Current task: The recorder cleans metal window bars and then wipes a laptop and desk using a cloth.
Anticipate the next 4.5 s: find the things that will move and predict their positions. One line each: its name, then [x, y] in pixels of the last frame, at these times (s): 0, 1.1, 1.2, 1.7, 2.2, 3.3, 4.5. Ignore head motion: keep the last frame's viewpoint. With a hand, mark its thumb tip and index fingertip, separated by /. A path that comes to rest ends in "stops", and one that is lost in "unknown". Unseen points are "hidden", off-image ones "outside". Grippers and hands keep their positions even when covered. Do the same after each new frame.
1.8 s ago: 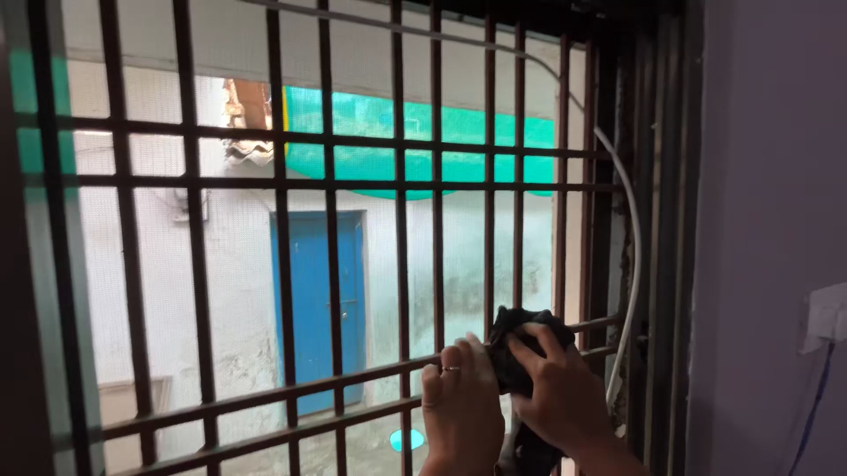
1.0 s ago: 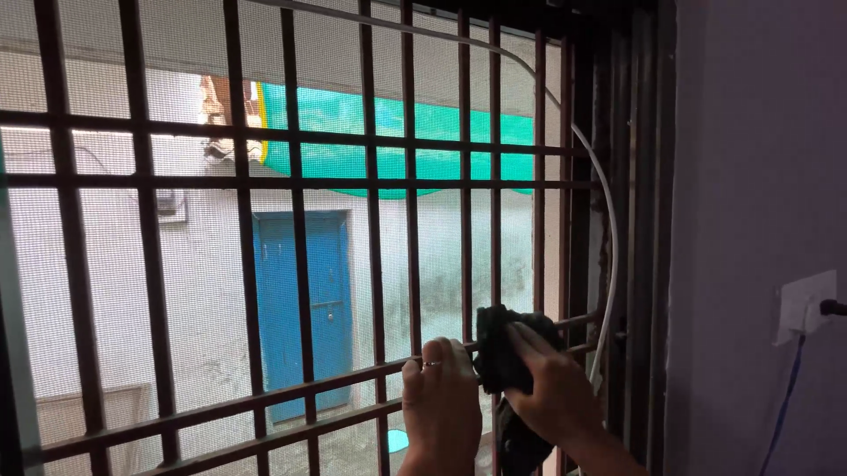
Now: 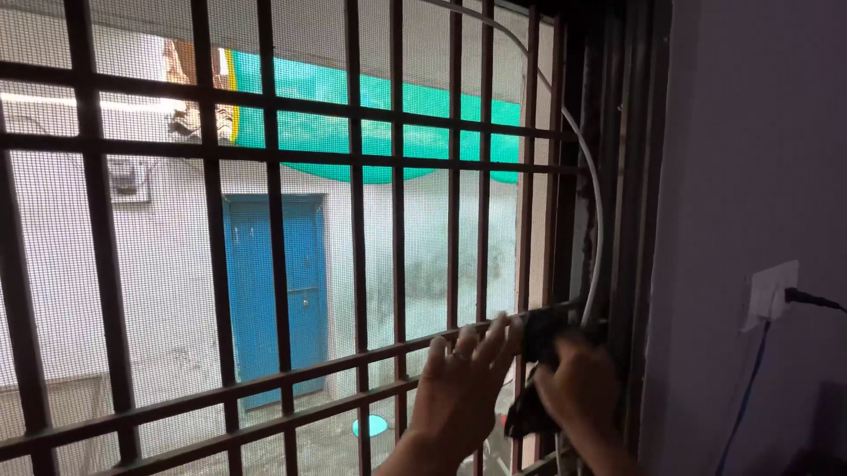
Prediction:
dark cleaning cloth: [545, 360] [519, 396] [531, 412] [507, 403] [470, 441] [480, 441] [344, 460]
left hand: [474, 385]/[508, 319] [493, 425]/[494, 376] [506, 435]/[502, 388] [480, 453]/[480, 410] [381, 427]/[394, 375] [380, 452]/[385, 396] [288, 462]/[283, 419]
right hand: [545, 364]/[551, 345] [532, 412]/[526, 379] [538, 431]/[541, 421] [493, 365]/[507, 344] [475, 373]/[465, 380] [478, 396]/[460, 388] [329, 425]/[327, 396]

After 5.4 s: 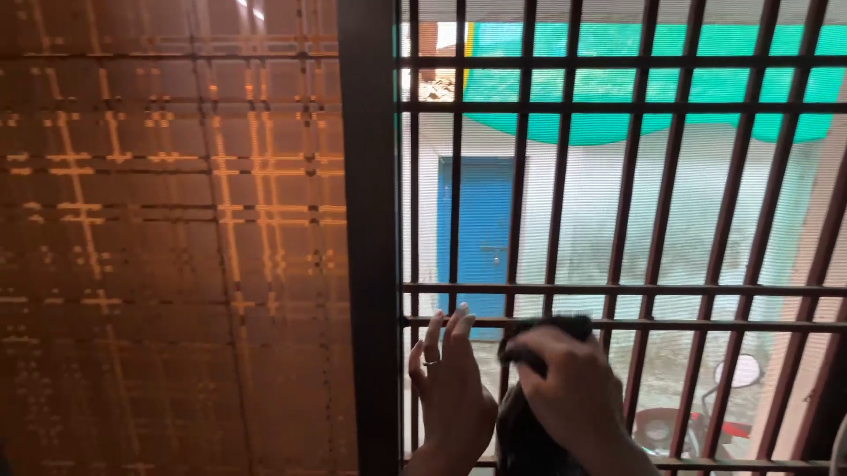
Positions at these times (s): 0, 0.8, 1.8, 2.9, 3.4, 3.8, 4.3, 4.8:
dark cleaning cloth: [533, 383] [466, 333] [472, 433] outside outside outside outside outside
left hand: [466, 381]/[467, 321] [446, 396]/[404, 333] [434, 459]/[435, 391] outside outside outside outside outside
right hand: [523, 357]/[523, 335] [425, 346]/[425, 303] outside/[422, 462] outside unknown

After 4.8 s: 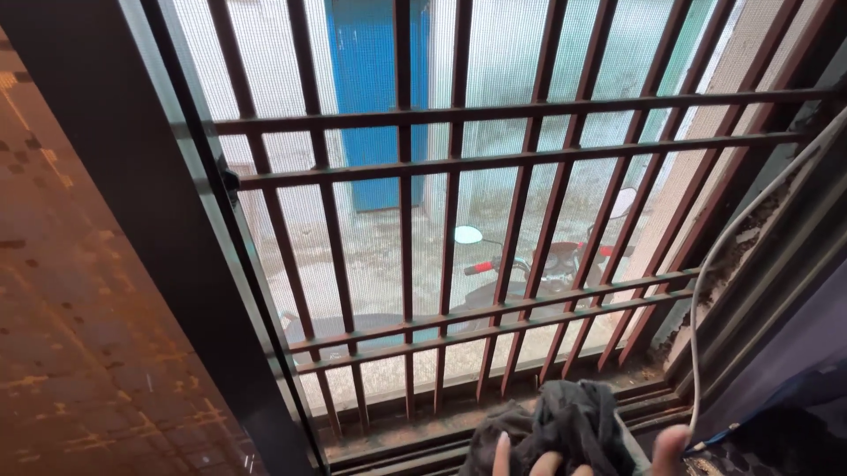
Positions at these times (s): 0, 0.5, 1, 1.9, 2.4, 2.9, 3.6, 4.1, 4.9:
dark cleaning cloth: [556, 431] [569, 442] [546, 459] [534, 439] [535, 450] [522, 395] [480, 364] [385, 331] [427, 317]
left hand: [569, 473]/[568, 459] [561, 432]/[535, 414] [509, 416]/[517, 423] [517, 418]/[514, 419] [515, 382]/[518, 401] [467, 382]/[467, 370] [447, 357]/[454, 342] [348, 366]/[347, 322] [371, 357]/[367, 300]
right hand: [608, 396]/[595, 373] [593, 404]/[604, 374] [581, 434]/[582, 389] [564, 457]/[561, 400] outside/[539, 421] unknown

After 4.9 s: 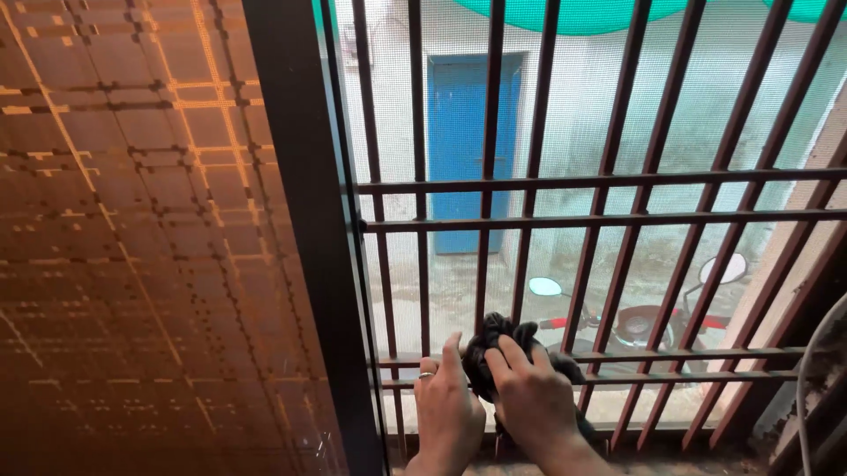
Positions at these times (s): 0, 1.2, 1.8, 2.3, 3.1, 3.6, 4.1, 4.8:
dark cleaning cloth: [513, 360] [561, 352] [596, 411] [605, 361] [611, 381] [580, 382] [560, 396] [512, 384]
left hand: [459, 390]/[458, 336] [495, 382]/[503, 340] [498, 390]/[516, 347] [575, 399]/[562, 335] [560, 399]/[554, 344] [547, 398]/[551, 357] unknown
right hand: [504, 386]/[494, 357] [559, 372]/[540, 352] [603, 432]/[598, 388] [605, 392]/[597, 347] [616, 373]/[617, 348] [565, 404]/[565, 364] [547, 409]/[552, 365] [476, 406]/[461, 382]

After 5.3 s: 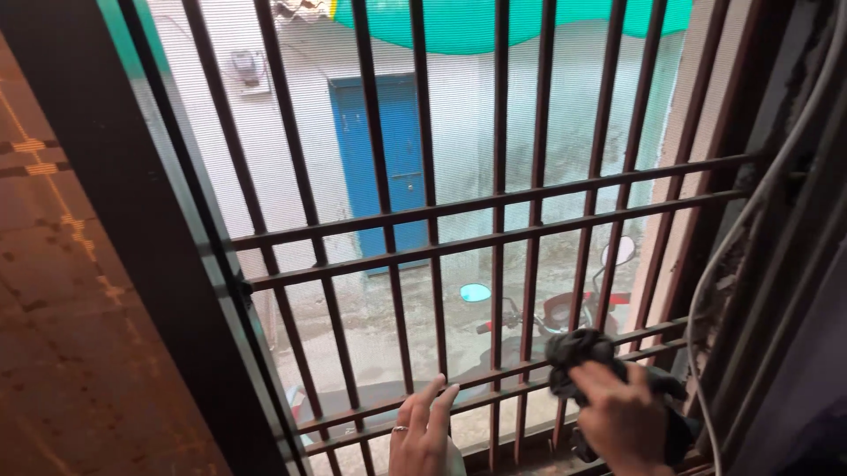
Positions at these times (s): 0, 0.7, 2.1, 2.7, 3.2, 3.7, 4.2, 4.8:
dark cleaning cloth: [602, 381] [644, 356] [697, 375] [662, 356] [642, 468] [613, 460] [531, 441] [592, 420]
left hand: [436, 426]/[449, 384] [515, 401]/[529, 370] [585, 391]/[605, 353] [616, 392]/[617, 339] [568, 457]/[580, 436] outside/[591, 458] [484, 420]/[482, 403] [533, 430]/[545, 394]
right hand: [592, 404]/[569, 366] [633, 380]/[614, 340] [683, 402]/[677, 348] [659, 378]/[671, 337] [653, 463]/[642, 436] unknown

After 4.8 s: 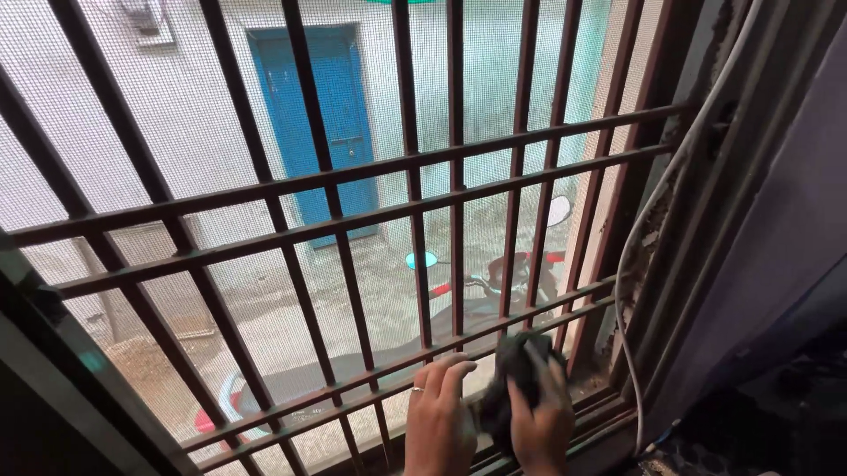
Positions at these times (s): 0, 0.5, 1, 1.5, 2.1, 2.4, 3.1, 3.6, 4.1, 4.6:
dark cleaning cloth: [519, 383] [581, 361] [577, 343] [577, 347] [510, 393] [474, 425] [415, 411] [427, 407] [433, 411] [385, 427]
left hand: [460, 402]/[470, 365] [473, 419]/[487, 377] [497, 405]/[515, 346] [496, 416]/[522, 351] [454, 439]/[460, 418] [421, 439]/[432, 411] [343, 463]/[349, 420] [407, 456]/[393, 402] outside/[386, 414] [335, 466]/[317, 434]
right hand: [500, 387]/[511, 354] [575, 371]/[577, 345] [565, 352]/[555, 314] [576, 354]/[593, 330] [498, 398]/[519, 375] [463, 434]/[478, 401] [401, 440]/[405, 389] [417, 448]/[414, 400] [419, 440]/[406, 391] [375, 473]/[366, 418]

